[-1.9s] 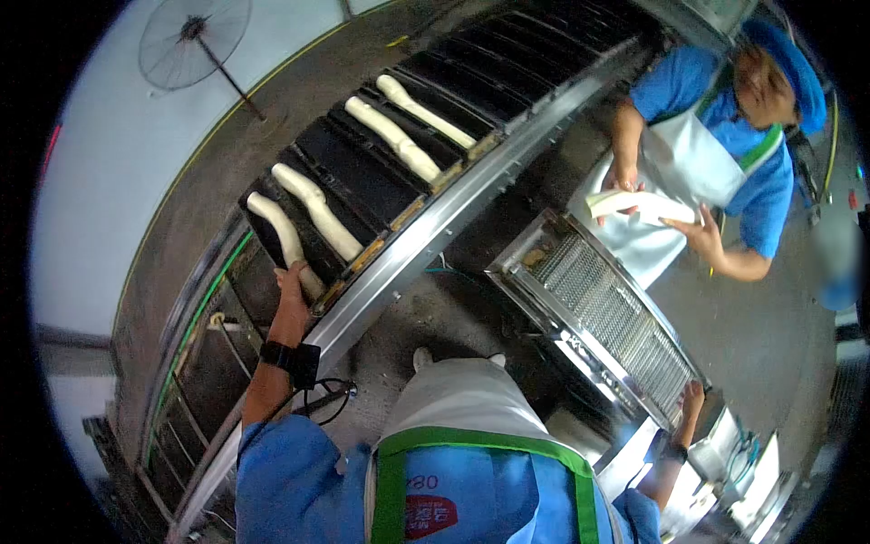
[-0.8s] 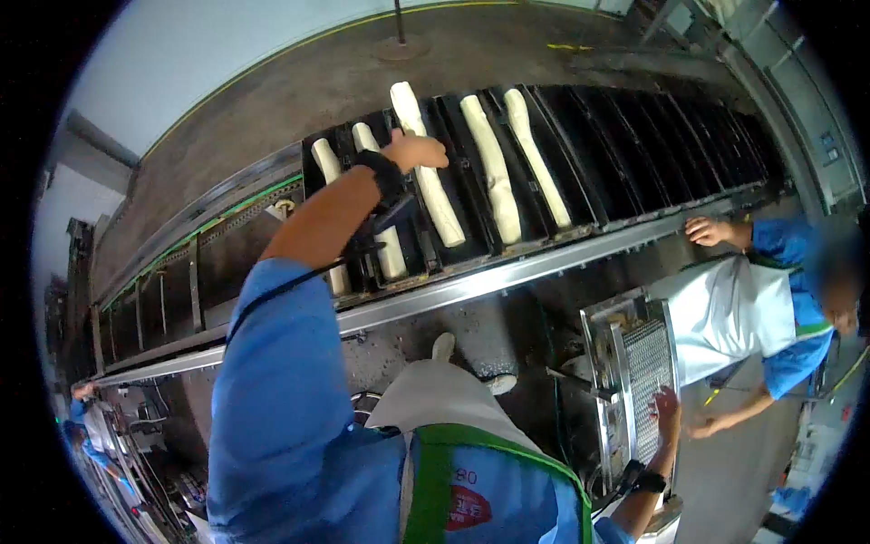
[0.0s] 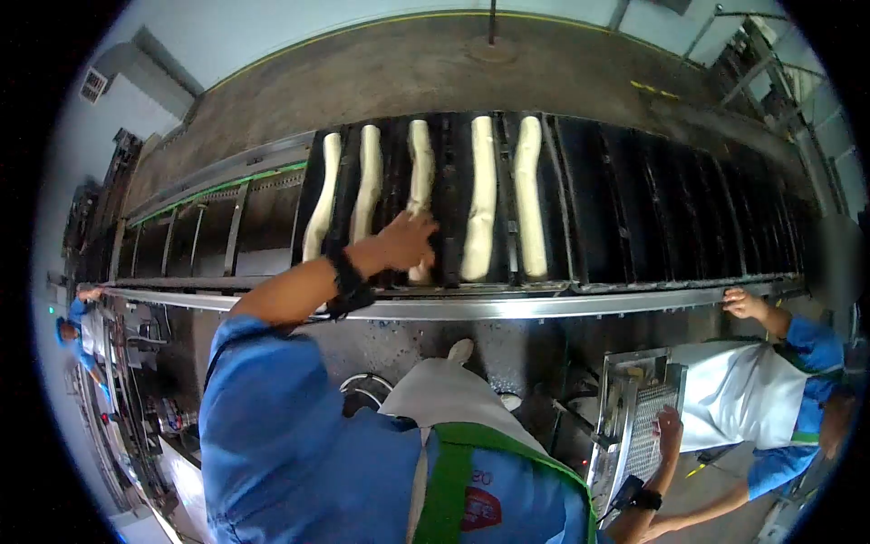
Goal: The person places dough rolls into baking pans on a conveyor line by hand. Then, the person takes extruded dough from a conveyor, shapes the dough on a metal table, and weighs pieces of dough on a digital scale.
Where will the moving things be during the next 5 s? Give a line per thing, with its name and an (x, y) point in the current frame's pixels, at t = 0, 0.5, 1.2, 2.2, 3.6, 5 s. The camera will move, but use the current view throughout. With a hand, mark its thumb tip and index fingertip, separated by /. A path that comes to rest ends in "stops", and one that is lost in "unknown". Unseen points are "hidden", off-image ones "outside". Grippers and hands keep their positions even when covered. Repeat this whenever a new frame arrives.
black slotted baking pan: (432, 204) (391, 147) hidden (236, 139) hidden hidden
black slotted baking pan: (659, 207) (659, 207) (687, 133) (386, 77) (386, 77) hidden
black slotted baking pan: (768, 218) (768, 218) (768, 218) (577, 99) (600, 97) (670, 133)
long dough roll: (421, 197) (363, 142) (363, 142) (363, 142) hidden hidden
long dough roll: hidden hidden (627, 491) (593, 528) (525, 89) (588, 124)
left hand: (417, 259)/(429, 258) (398, 124)/(403, 129) (599, 144)/(608, 138) (533, 107)/(519, 105) (534, 102)/(535, 106) (579, 119)/(560, 118)
right hand: (662, 415)/(663, 408) (638, 398)/(643, 395) (608, 477)/(612, 479) (605, 529)/(611, 519) (533, 138)/(535, 135) (616, 529)/(614, 528)

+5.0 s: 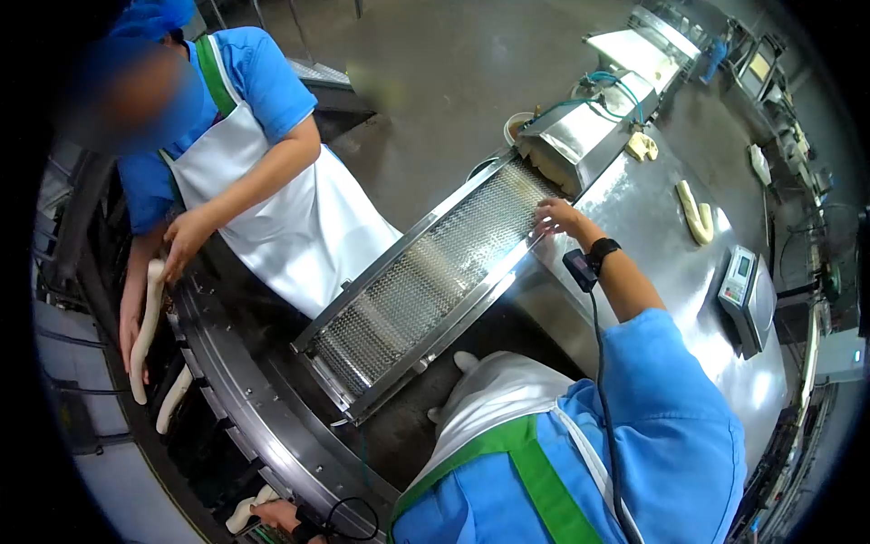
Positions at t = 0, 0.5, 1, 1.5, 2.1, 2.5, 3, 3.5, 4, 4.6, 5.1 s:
black slotted baking pan: (197, 435) (206, 438) (208, 442) (214, 472) (233, 496) (243, 522) (229, 526) (202, 472) (203, 439) (213, 460) (234, 496)
long dough roll: hidden hidden (546, 182) (548, 209) (557, 259) (309, 445) (262, 506) (233, 499) (246, 497) stops
long dough roll: hidden hidden hidden hidden hidden hidden hidden hidden (530, 177) (524, 212) (423, 331)
left hand: (253, 504)/(264, 512) (249, 509)/(264, 509) (253, 514)/(268, 511) (269, 541)/(280, 543) outside outside outside (258, 532)/(267, 542) (256, 508)/(265, 522) (269, 533)/(280, 542) outside
right hand: (536, 211)/(536, 206) (542, 208)/(542, 211) (542, 209)/(545, 215) (532, 210)/(540, 209) (562, 262)/(555, 245) (344, 487)/(334, 416) (269, 519)/(258, 509) (246, 496)/(229, 491) (467, 219)/(474, 211) (510, 211)/(540, 201) (468, 334)/(466, 287)

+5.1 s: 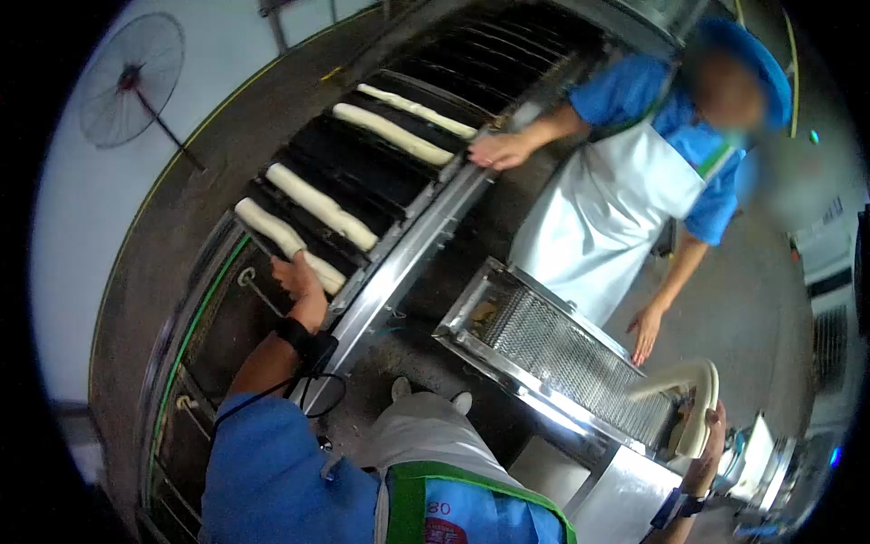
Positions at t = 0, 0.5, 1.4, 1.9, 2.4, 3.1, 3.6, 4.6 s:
black slotted baking pan: (356, 184) (354, 172) (276, 266) (258, 278) (246, 277) stops
black slotted baking pan: (462, 75) (462, 75) (462, 75) (462, 75) (364, 147) (299, 227) (264, 294) (231, 360)
long dough roll: (696, 384) (338, 94) (258, 270) (237, 308) (237, 308) hidden hidden hidden
long dough roll: hidden hidden (657, 404) (657, 404) (657, 404) (635, 377) (611, 364) (410, 120)
left hand: (296, 252)/(274, 259) (295, 237)/(270, 244) (278, 271)/(277, 268) (349, 233)/(347, 212) (400, 213)/(393, 200) (293, 329)/(282, 335) (333, 291)/(331, 300) (345, 287)/(349, 276)
right hand: (717, 410)/(701, 393) (391, 155)/(388, 140) (561, 242)/(614, 191) (565, 371)/(565, 355) (605, 402)/(608, 393) (646, 398)/(663, 376) (647, 390)/(654, 381) (446, 145)/(437, 129)

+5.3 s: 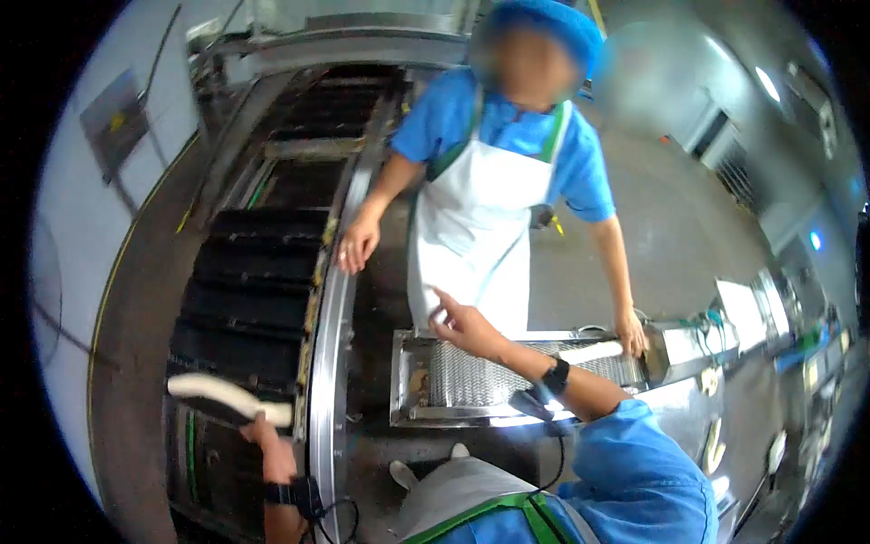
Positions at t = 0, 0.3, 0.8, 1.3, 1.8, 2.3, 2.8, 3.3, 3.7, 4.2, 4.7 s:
black slotted baking pan: (252, 320) (255, 289) (261, 260) (246, 251) (239, 305) (233, 350) (230, 362) (235, 332) (259, 303) (239, 315) (239, 320)
long dough roll: hidden hidden (647, 344) (647, 344) (620, 359) (613, 407) (240, 358) (230, 337) stops
long dough roll: hidden hidden hidden hidden hidden hidden hidden hidden (641, 344) (634, 355) (610, 376)
left hand: (256, 396)/(246, 405) (267, 375)/(247, 392) (270, 348)/(242, 363) (247, 339)/(243, 357) (241, 387)/(232, 395) (248, 422)/(220, 436) (252, 439)/(222, 450) (248, 413)/(221, 428) (264, 382)/(248, 399) (247, 396)/(234, 410) (252, 409)/(236, 418)
right hand: (434, 328)/(432, 284) (506, 369)/(500, 355) (536, 367)/(533, 356) (574, 349)/(577, 349) (601, 356)/(610, 365) (633, 393)/(614, 382) (250, 389)/(245, 364) (345, 358)/(340, 351) (569, 349)/(564, 352) (627, 348)/(635, 360) (605, 378)/(604, 380)

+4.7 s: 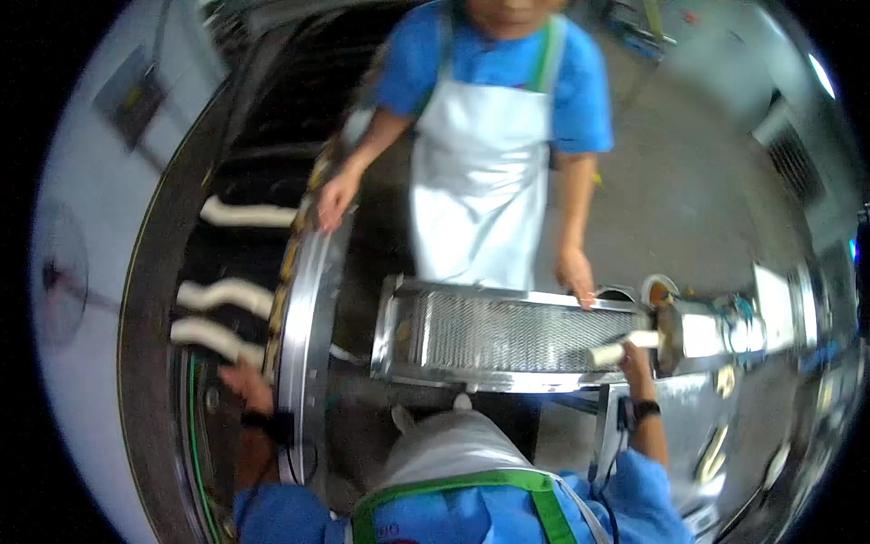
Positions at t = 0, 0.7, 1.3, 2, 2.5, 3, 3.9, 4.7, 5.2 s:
black slotted baking pan: (234, 272) (135, 321) (151, 303) (307, 356) (246, 429) (221, 470) (186, 493) (189, 488) outside
black slotted baking pan: (285, 116) (285, 116) (285, 116) (285, 116) (285, 116) (285, 116) (285, 116) (285, 116) (177, 411)
long dough roll: (624, 347) (103, 302) (223, 302) (223, 302) (223, 302) (223, 302) (223, 302) (223, 302) hidden
long dough roll: hidden hidden hidden (704, 326) (674, 378) (391, 506) (204, 403) (202, 453) (219, 535)
left hand: (241, 358)/(228, 368) (165, 378)/(153, 387) (164, 374)/(154, 383) (324, 475)/(302, 483) (260, 527)/(248, 529) outside (232, 437)/(224, 416) (194, 443)/(189, 442) (255, 358)/(232, 333)
right hand: (621, 346)/(620, 349) (124, 304)/(134, 282) (223, 300)/(228, 299) (701, 327)/(699, 330) (668, 383)/(669, 378) (500, 528)/(493, 472) (417, 393)/(409, 377) (490, 365)/(485, 350) (539, 385)/(535, 378)

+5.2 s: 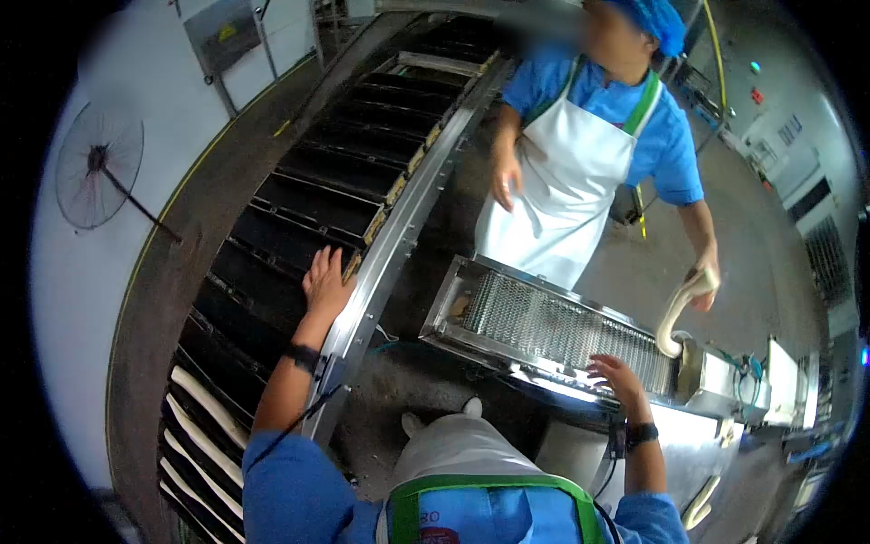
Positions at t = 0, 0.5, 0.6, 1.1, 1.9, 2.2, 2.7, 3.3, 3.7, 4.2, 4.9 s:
black slotted baking pan: (265, 299) (251, 374) (251, 374) (251, 374) (251, 374) (251, 374) (251, 374) (251, 374) hidden hidden hidden
black slotted baking pan: (360, 150) (314, 199) (328, 186) (372, 170) (351, 182) (343, 202) (307, 225) (300, 206) (363, 174) (387, 182) (395, 180)
long dough roll: hidden hidden hidden (695, 357) (665, 366) (670, 384) (516, 253) (289, 261) (295, 243) (320, 238) (320, 238)
left hand: (352, 279)/(335, 251) (340, 244)/(325, 228) (330, 250)/(331, 218) (340, 230)/(331, 210) (310, 241)/(292, 262) (311, 252)/(286, 275) (291, 267)/(280, 287) (283, 268)/(300, 265) (319, 245)/(317, 258) (330, 234)/(330, 259) (344, 235)/(340, 254)
right hand: (598, 363)/(593, 359) (613, 389)/(608, 385) (621, 378)/(616, 374) (662, 360)/(660, 364) (665, 359)/(662, 367) (668, 390)/(672, 383) (580, 301)/(565, 270) (317, 287)/(325, 284) (347, 272)/(341, 255) (623, 320)/(618, 313) (695, 360)/(693, 358)

